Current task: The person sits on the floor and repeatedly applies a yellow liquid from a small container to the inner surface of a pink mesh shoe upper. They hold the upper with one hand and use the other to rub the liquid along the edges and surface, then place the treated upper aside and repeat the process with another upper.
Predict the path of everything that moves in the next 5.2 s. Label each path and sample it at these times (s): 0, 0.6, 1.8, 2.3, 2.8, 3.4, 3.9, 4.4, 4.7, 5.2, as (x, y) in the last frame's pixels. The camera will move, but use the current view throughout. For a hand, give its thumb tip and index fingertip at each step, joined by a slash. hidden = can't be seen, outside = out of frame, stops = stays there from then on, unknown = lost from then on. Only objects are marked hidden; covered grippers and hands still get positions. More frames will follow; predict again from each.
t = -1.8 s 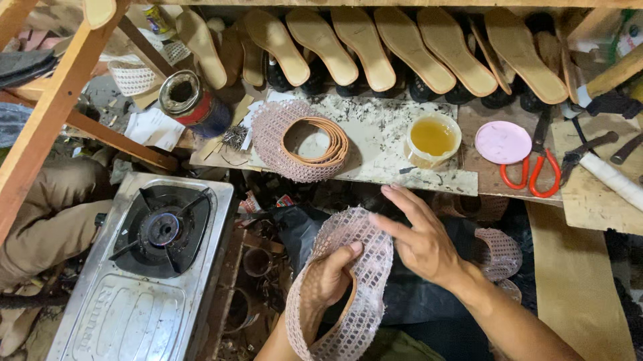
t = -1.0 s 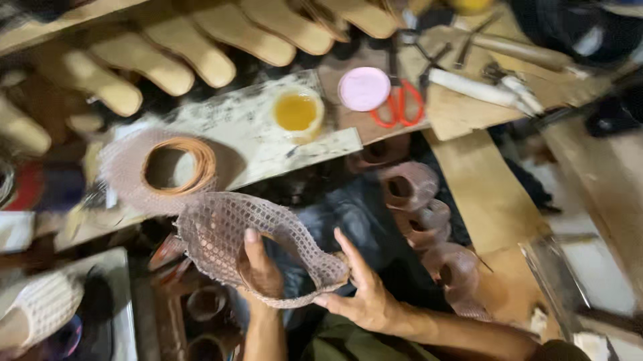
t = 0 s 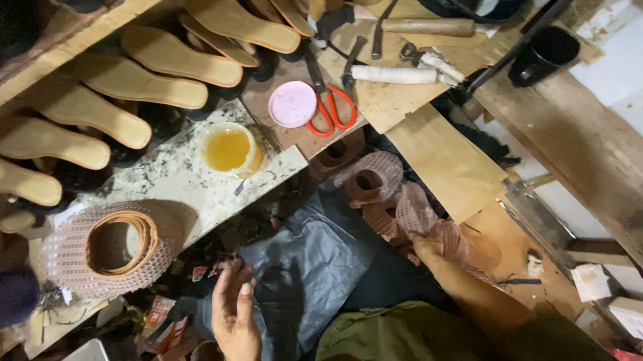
pink mesh shoe upper: (414, 213) (403, 209) hidden hidden hidden (363, 205) stops
pink mesh shoe upper: (109, 249) (109, 249) (109, 249) (109, 249) (115, 209) (208, 273) (216, 298) (247, 302) (234, 301) (232, 281)
left hand: (245, 288)/(230, 268) (253, 290)/(244, 271) outside (170, 232)/(139, 215) (170, 235)/(172, 237) (264, 270)/(256, 272) (205, 269)/(221, 258) (241, 267)/(252, 260) (235, 264)/(242, 252) (244, 248)/(243, 222)
right hand: (407, 227)/(428, 216) (396, 232)/(411, 225) (351, 203)/(346, 181) (275, 154)/(267, 130) (261, 192)/(249, 173) (271, 243)/(245, 206) (265, 232)/(246, 209) (241, 151)/(235, 123) (249, 171)/(249, 163) (259, 216)/(217, 211)

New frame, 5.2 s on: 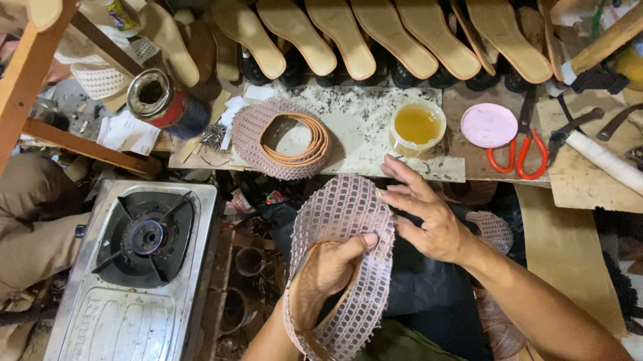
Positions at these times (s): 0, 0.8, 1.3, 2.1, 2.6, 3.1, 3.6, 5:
pink mesh shoe upper: (344, 256) (332, 240) (341, 241) (343, 236) (337, 219) (330, 217) (326, 218) (316, 219)
left hand: (369, 238)/(378, 216) (351, 209)/(359, 197) (357, 218)/(362, 216) (363, 213)/(371, 204) (353, 196)/(360, 188) (353, 215)/(360, 221) (351, 210)/(357, 222) (347, 218)/(354, 218)
right hand: (396, 223)/(378, 197) (398, 224)/(381, 217) (402, 151)/(413, 121) (405, 230)/(385, 222) (380, 240)/(379, 195) (405, 146)/(418, 116) (407, 215)/(402, 198) (400, 165)/(406, 140)

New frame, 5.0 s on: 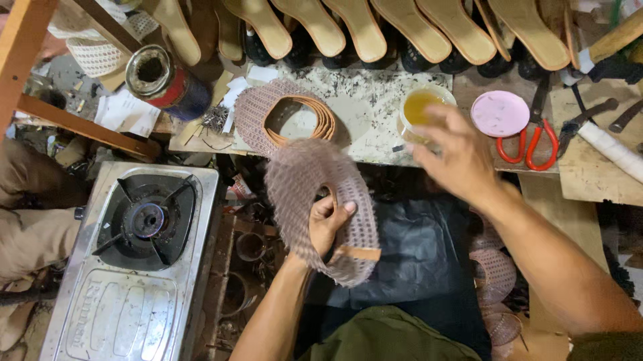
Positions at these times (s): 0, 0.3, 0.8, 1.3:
pink mesh shoe upper: (321, 206) (337, 215) (352, 184) (344, 185)
left hand: (352, 205)/(358, 205) (340, 202)/(347, 205) (366, 198)/(377, 192) (353, 191)/(364, 182)
right hand: (408, 153)/(415, 127) (418, 135)/(429, 115) (403, 217)/(383, 198) (407, 227)/(378, 227)

